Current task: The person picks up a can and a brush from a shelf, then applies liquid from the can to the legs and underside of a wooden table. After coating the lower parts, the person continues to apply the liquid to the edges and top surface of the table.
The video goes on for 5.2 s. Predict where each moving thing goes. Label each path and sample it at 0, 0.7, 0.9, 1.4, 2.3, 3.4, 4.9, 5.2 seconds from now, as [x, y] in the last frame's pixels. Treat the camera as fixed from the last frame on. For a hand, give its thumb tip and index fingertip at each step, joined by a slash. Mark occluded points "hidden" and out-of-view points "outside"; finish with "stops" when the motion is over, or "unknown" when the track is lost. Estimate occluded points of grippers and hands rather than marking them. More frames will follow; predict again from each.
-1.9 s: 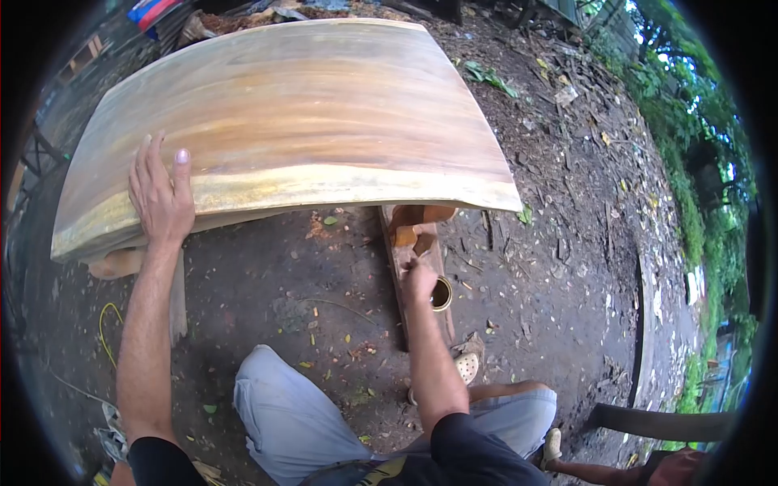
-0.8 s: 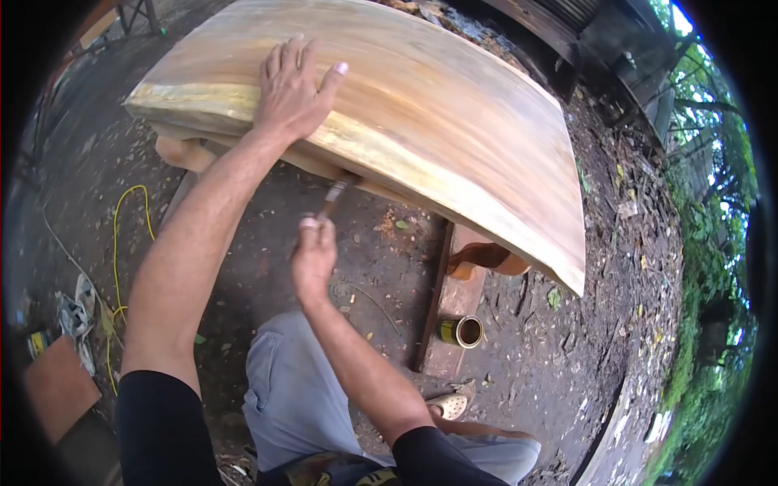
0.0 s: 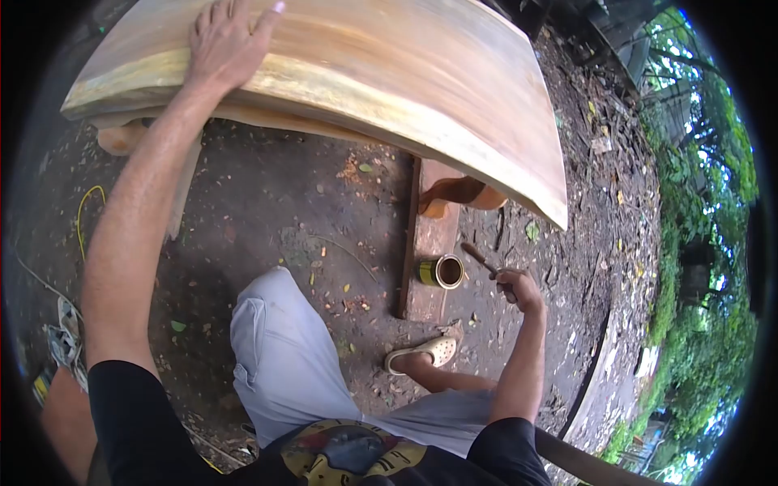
wooden-handled paintbrush: [484, 261] [461, 275] [466, 280] [471, 283] [261, 208] [482, 208] [106, 157] [125, 176]
right hand: [502, 274]/[494, 276] [461, 279]/[466, 284] [476, 289]/[478, 289] [485, 292]/[486, 289] [282, 238]/[274, 238] [491, 219]/[480, 218] [111, 169]/[114, 179] [138, 192]/[146, 199]

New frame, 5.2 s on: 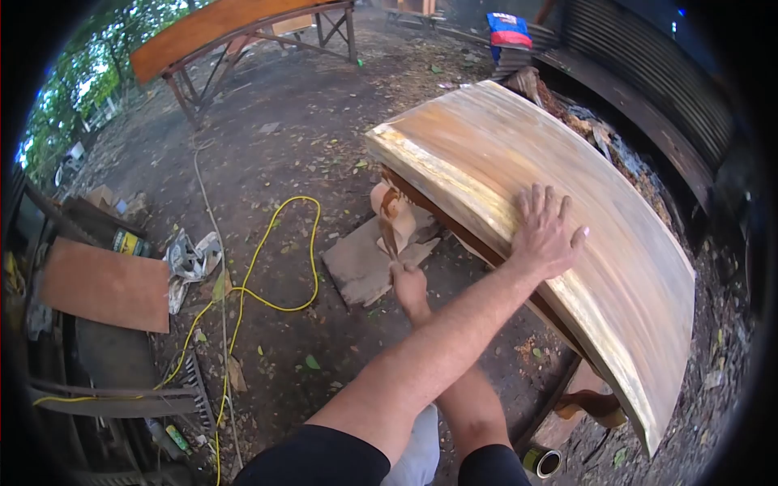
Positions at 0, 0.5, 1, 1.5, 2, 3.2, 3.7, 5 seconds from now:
wooden-handled paintbrush: [390, 243] [492, 340] [447, 271] [410, 244] [408, 261] [371, 223] [362, 227] [374, 236]
left hand: [584, 227]/[563, 194] [586, 234]/[569, 201] [526, 177]/[514, 136] [509, 183]/[498, 139] [513, 185]/[495, 139] [502, 162]/[486, 136] [497, 160]/[487, 136] unknown
right hand: [395, 266]/[394, 275] [499, 361]/[496, 358] [457, 296]/[452, 289] [421, 252]/[419, 250] [420, 271]/[422, 268] [359, 241]/[360, 237] [348, 237]/[352, 233] [365, 250]/[362, 251]

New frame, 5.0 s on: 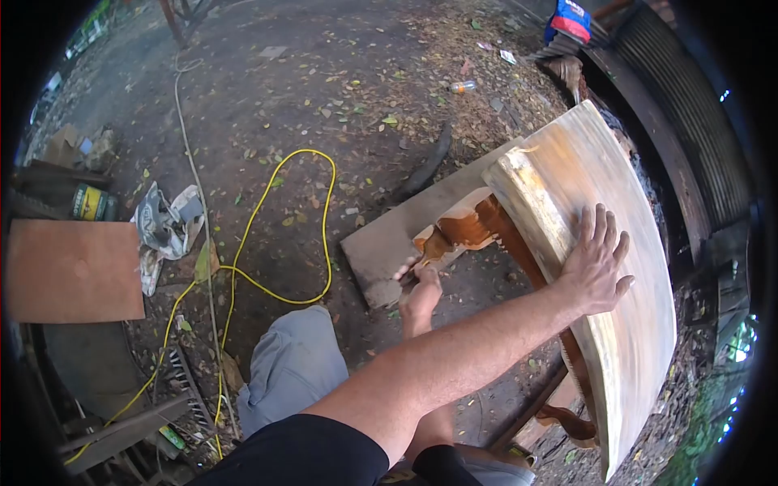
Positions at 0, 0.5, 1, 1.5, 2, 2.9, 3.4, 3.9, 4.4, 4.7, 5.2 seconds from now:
wooden-handled paintbrush: [429, 253] [432, 246] [451, 253] [444, 320] [569, 396] [559, 398] [567, 434] [567, 435] [556, 410] [533, 412] [542, 415]
right hand: [415, 268]/[412, 268] [428, 256]/[429, 254] [447, 271]/[442, 257] [444, 316]/[443, 307] [568, 417]/[573, 408] [552, 425]/[558, 416] [557, 446]/[557, 442] [558, 438]/[559, 438] [554, 404]/[556, 414] [529, 411]/[528, 416] [530, 419]/[528, 421]

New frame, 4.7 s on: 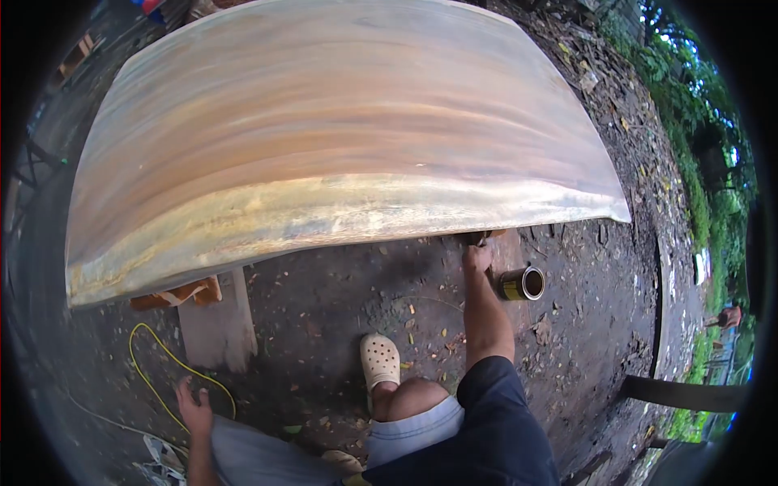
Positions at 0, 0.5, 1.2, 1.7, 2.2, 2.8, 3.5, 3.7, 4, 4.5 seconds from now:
wooden-handled paintbrush: [475, 239] [479, 241] [225, 301] [228, 295] [226, 304] [342, 483] [700, 410] [695, 373] [687, 342] [641, 374]
left hand: [201, 393]/[189, 379] [200, 394]/[187, 380] [189, 400]/[174, 391] [186, 422]/[171, 413] [195, 427]/[178, 416] outside outside [643, 454]/[625, 435] [666, 334]/[654, 298] [566, 279]/[532, 284]
right hand: [469, 246]/[478, 247] [472, 261]/[474, 260] [253, 320]/[253, 317] [238, 304]/[241, 297] [231, 315]/[240, 307] outside [693, 436]/[687, 436] [695, 387]/[690, 388] [686, 361]/[686, 363] [639, 389]/[642, 389]

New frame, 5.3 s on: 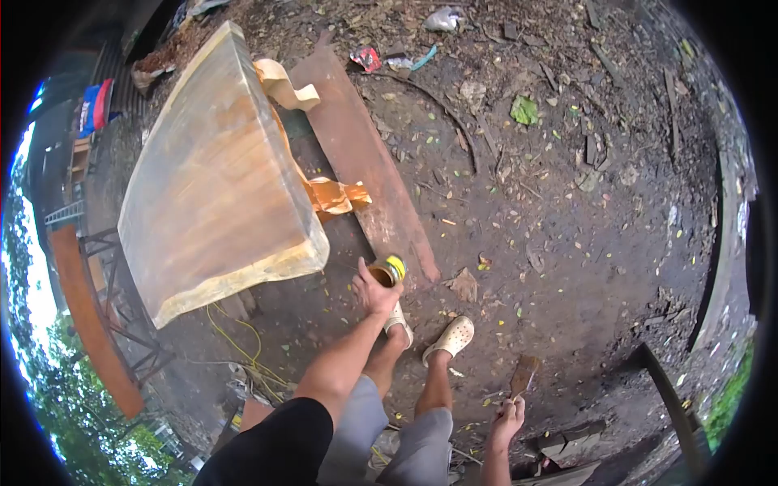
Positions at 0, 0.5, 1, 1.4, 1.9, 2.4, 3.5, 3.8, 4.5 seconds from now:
wooden-handled paintbrush: [520, 380] [581, 348] [715, 98] hidden hidden hidden hidden hidden hidden
open yellow can of wood stain: [385, 272] [397, 340] [512, 132] hidden hidden hidden hidden hidden hidden
left hand: [398, 283]/[359, 259] [397, 375]/[363, 308] unknown
right hand: [509, 401]/[509, 400] [572, 406]/[577, 381] [738, 163]/[729, 156] unknown

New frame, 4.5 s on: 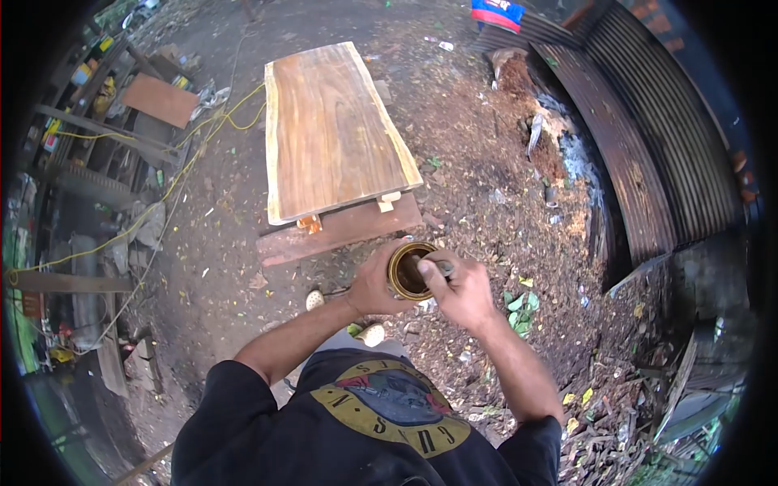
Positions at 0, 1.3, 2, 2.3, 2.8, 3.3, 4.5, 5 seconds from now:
wooden-handled paintbrush: [432, 267] [502, 228] [527, 135] [517, 130] [527, 125] [479, 179] [380, 234] [369, 206]
open yellow can of wood stain: [415, 271] [454, 239] [483, 149] [483, 140] [485, 149] [430, 242] [329, 274] [313, 271]
left hand: [420, 296]/[409, 241] [460, 262]/[449, 212] [490, 171]/[475, 126] [494, 160]/[474, 121] [502, 161]/[470, 139] [452, 241]/[411, 244] [345, 270]/[313, 279] [328, 270]/[301, 273]
right hand: [426, 265]/[431, 260] [511, 219]/[514, 225] [543, 143]/[540, 143] [542, 130]/[535, 133] [554, 125]/[543, 122] [504, 167]/[494, 171] [386, 252]/[383, 249] [365, 222]/[368, 218]

